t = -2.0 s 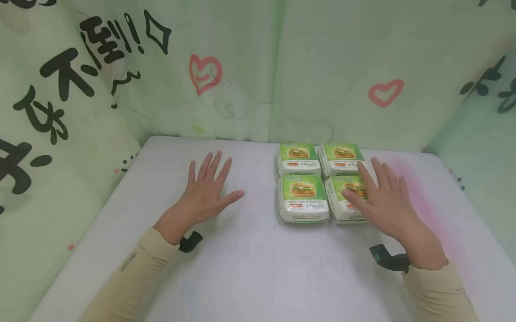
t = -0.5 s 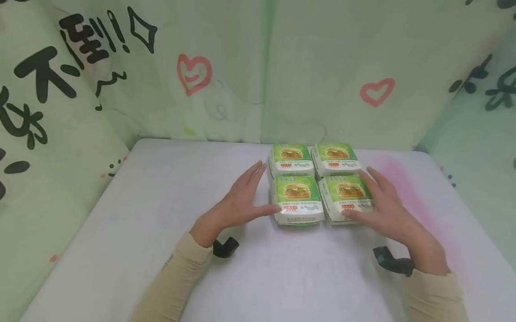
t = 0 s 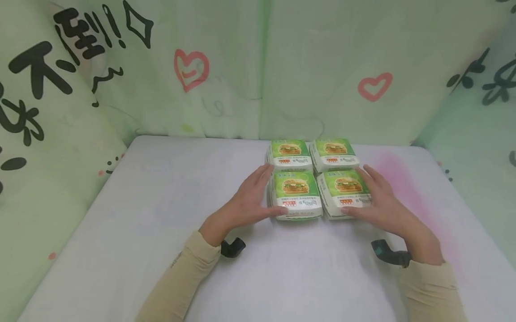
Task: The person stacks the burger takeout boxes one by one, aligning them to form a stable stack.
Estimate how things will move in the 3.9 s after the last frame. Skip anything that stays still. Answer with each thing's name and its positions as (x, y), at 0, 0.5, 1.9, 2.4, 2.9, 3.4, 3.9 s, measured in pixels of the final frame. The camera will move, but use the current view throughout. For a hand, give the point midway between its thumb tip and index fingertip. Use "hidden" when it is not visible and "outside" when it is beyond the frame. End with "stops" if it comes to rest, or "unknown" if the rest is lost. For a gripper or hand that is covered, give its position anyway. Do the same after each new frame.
green and white burger box: (296, 195) (296, 195) (269, 199) (260, 200) (257, 200) (256, 202) (257, 205)
green and white burger box: (344, 194) (344, 194) (343, 194) (342, 193) (342, 194) (340, 197) (330, 199)
left hand: (286, 186) (293, 191) (268, 195) (260, 194) (258, 195) (253, 196) (254, 200)
right hand: (353, 187) (350, 189) (349, 193) (349, 193) (353, 194) (351, 195) (344, 196)

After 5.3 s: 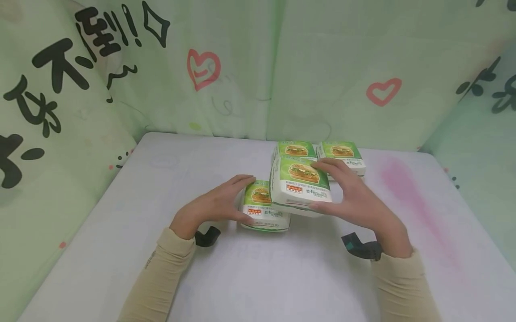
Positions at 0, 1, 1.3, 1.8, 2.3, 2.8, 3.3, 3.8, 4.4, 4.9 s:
green and white burger box: (264, 206) (264, 211) (266, 213) (266, 215) (264, 221) stops
green and white burger box: (301, 185) (280, 185) (275, 186) (270, 191) (268, 191) (269, 191) (269, 192) hidden hidden (269, 193)
left hand: (262, 199) (264, 199) (262, 198) (265, 201) (255, 189) (259, 186) (258, 186) unknown
right hand: (316, 185) (296, 187) (292, 188) (285, 192) (282, 193) (288, 187) (318, 169) (337, 162) (342, 162) (344, 157)

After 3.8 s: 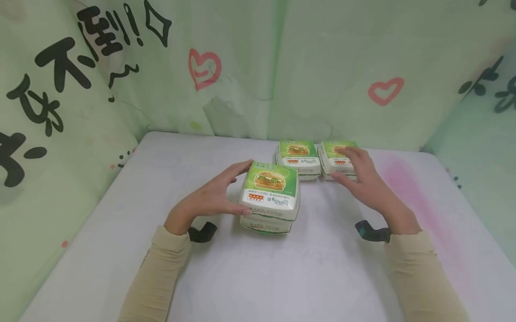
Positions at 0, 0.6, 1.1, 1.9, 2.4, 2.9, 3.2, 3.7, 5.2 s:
green and white burger box: (342, 159) (342, 159) (342, 159) (340, 159) (342, 163) (344, 167) (344, 169) (347, 171) (341, 171)
right hand: (339, 162) (344, 162) (346, 157) (345, 157) (352, 162) (356, 166) stops

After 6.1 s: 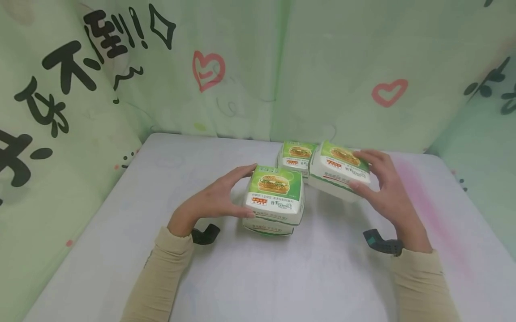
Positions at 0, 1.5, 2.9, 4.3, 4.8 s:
green and white burger box: (274, 196) (273, 196) (275, 198) (271, 213) (271, 213)
green and white burger box: (339, 171) (331, 162) (296, 169) (279, 177) (279, 177)
left hand: (263, 189) (263, 189) (265, 190) (262, 176) (263, 171)
right hand: (356, 169) (350, 161) (317, 171) (297, 183) (299, 182)

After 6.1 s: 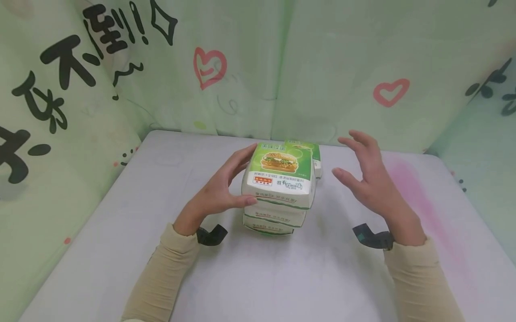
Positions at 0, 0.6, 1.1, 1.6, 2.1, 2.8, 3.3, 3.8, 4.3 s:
right hand: (340, 155) (334, 156) (329, 157) (325, 158) (320, 158) stops

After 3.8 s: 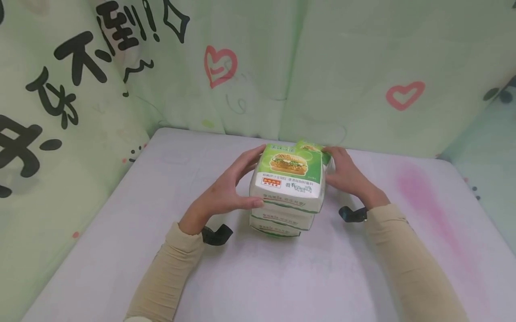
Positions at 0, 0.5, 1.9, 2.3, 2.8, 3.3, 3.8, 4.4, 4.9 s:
green and white burger box: (313, 155) (317, 156) (325, 135) (328, 127) (324, 121) (333, 115) (326, 123) (314, 131) (306, 143)
right hand: (324, 162) (327, 162) (344, 137) (349, 128) (345, 125) (357, 118) (353, 124) (343, 132) (333, 143)

